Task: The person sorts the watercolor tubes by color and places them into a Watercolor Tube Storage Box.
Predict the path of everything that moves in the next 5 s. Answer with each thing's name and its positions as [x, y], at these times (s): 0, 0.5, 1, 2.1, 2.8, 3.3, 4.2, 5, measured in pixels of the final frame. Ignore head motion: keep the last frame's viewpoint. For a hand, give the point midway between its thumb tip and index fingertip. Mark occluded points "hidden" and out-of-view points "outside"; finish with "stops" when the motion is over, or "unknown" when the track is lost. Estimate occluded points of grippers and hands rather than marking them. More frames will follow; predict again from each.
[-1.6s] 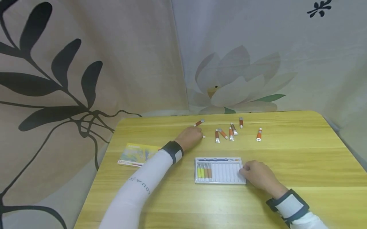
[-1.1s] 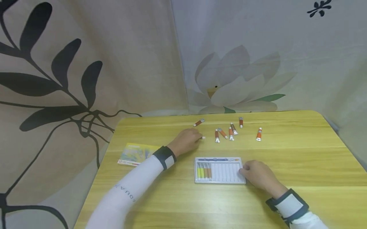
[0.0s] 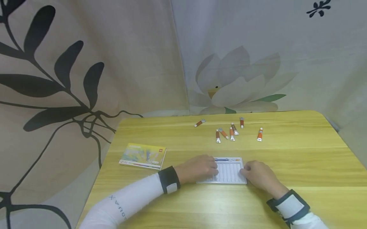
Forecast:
dark brown watercolor tube: [235, 128] [235, 128] [235, 128] [235, 128] [234, 128] [238, 128] [236, 127] [219, 164]
left hand: [212, 175] [210, 177] [207, 176] [209, 177] [209, 179] [210, 179] [208, 173] [215, 163]
right hand: [242, 175] [242, 175] [242, 174] [242, 170] [236, 134] [239, 136] [236, 134] [224, 165]

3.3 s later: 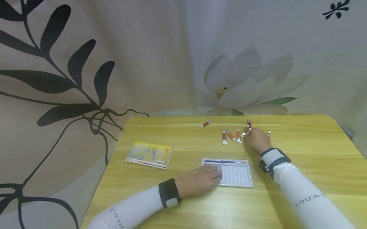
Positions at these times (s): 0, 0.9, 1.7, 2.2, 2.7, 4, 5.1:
dark brown watercolor tube: [246, 130] [244, 129] [226, 166] [224, 167] hidden hidden hidden
left hand: [216, 180] [213, 175] [222, 165] [224, 169] [219, 172] [218, 179] [220, 179]
right hand: [246, 139] [244, 136] [230, 167] [228, 168] [251, 171] [248, 175] [248, 175]

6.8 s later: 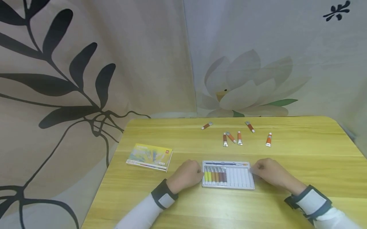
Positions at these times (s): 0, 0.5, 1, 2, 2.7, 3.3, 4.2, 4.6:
red watercolor tube: [269, 140] [269, 141] [267, 141] [258, 154] [234, 170] [228, 175] stops
right hand: [250, 172] [270, 139] [269, 142] [255, 157] [230, 174] [227, 179] stops

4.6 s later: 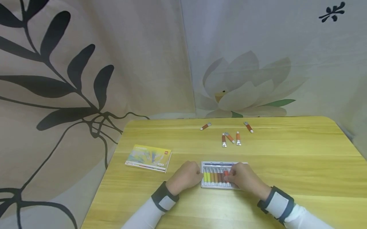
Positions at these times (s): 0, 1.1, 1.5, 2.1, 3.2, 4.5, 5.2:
orange-red watercolor tube: [239, 138] [239, 138] [239, 138] [240, 141] [248, 155] [231, 176] [231, 177]
right hand: [226, 180] [233, 160] [239, 141] [243, 142] [245, 161] [228, 179] [230, 181]

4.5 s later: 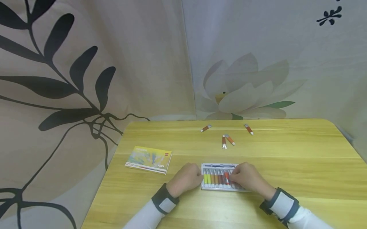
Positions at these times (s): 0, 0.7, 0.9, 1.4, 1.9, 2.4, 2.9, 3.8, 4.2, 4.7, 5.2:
orange watercolor tube: [230, 139] [230, 139] [230, 139] [230, 139] [230, 139] [230, 139] [230, 139] [232, 140] [236, 143] [238, 155] [236, 171]
right hand: [229, 180] [230, 182] [230, 182] [229, 183] [229, 182] [232, 162] [232, 142] [232, 144] [236, 147] [235, 160] [233, 178]

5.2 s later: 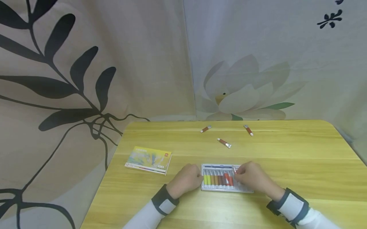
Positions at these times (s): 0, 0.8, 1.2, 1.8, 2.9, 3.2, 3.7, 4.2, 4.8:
orange watercolor tube: [236, 172] [235, 179] stops

